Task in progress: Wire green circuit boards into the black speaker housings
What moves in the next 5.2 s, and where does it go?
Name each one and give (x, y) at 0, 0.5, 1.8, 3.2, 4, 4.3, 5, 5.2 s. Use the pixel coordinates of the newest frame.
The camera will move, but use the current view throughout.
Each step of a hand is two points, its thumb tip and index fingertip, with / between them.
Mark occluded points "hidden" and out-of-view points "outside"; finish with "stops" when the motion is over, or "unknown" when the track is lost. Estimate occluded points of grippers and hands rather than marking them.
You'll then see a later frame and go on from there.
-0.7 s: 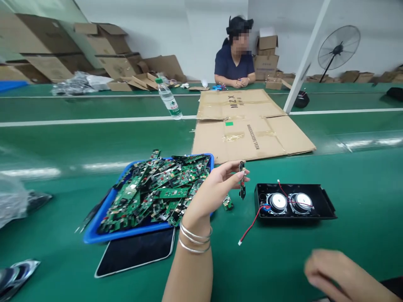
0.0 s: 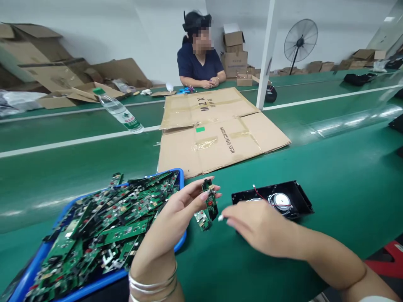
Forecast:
small green circuit board: (210, 199) (225, 202) (232, 184) (238, 185) (228, 194) (220, 211) (277, 232) (263, 206)
left hand: (211, 190)/(213, 179) (225, 193)/(229, 182) (231, 190)/(238, 177) (233, 192)/(238, 189) (237, 201)/(234, 185) (229, 204)/(231, 201) (283, 223)/(277, 214) (268, 204)/(265, 199)
right hand: (232, 220)/(223, 219) (242, 195)/(237, 202) (241, 188)/(249, 200) (243, 186)/(245, 200) (231, 196)/(233, 202) (252, 203)/(246, 199) (281, 202)/(278, 200) (275, 206)/(274, 205)

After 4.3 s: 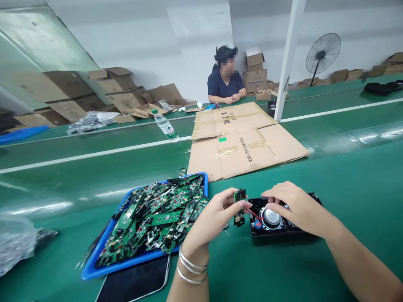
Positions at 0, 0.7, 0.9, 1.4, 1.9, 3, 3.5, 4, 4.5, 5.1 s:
small green circuit board: (239, 207) (290, 234) (277, 210) (270, 205) (268, 206) (273, 207) (272, 209) (262, 204) (264, 205) (269, 208)
left hand: (247, 202)/(248, 200) (296, 226)/(291, 218) (282, 208)/(279, 204) (273, 203)/(272, 199) (272, 207)/(272, 195) (274, 210)/(281, 205) (272, 210)/(280, 208) (267, 205)/(266, 201) (269, 205)/(268, 201) (272, 209)/(271, 205)
right hand: (267, 204)/(261, 201) (297, 211)/(294, 209) (291, 215)/(289, 214) (288, 205)/(285, 207) (280, 211)/(276, 216) (279, 212)/(279, 216) (277, 214)/(276, 213) (281, 204)/(280, 203) (280, 208)/(278, 212) (280, 209)/(281, 215)

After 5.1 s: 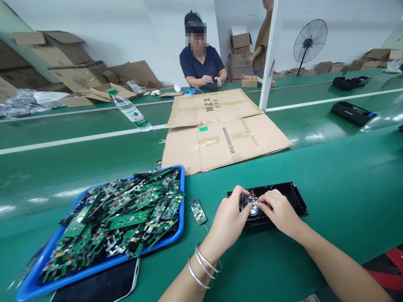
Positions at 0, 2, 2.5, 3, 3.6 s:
small green circuit board: (158, 165) hidden hidden (179, 140) (201, 218)
left hand: (250, 204)/(249, 199) (153, 161)/(150, 162) (163, 161)/(158, 160) (176, 147)/(179, 149) (199, 238)/(211, 217)

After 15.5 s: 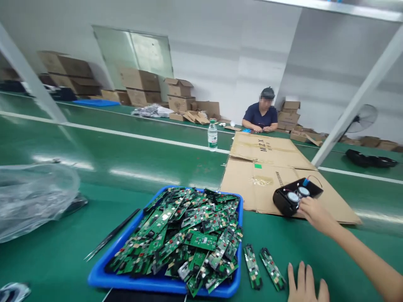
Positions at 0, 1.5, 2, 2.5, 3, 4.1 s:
small green circuit board: (273, 268) hidden (279, 231) (280, 232) (297, 244) (309, 244)
black speaker housing with wires: (297, 195) outside outside (353, 296) stops
left hand: (322, 293)/(321, 284) (272, 253)/(274, 243) (292, 240)/(282, 221) (293, 241)/(279, 224) (307, 254)/(302, 238) (312, 258)/(319, 251)
right hand: (298, 210)/(301, 215) outside (365, 285)/(324, 273) outside/(290, 275) (320, 259)/(312, 255) (331, 250)/(327, 263)

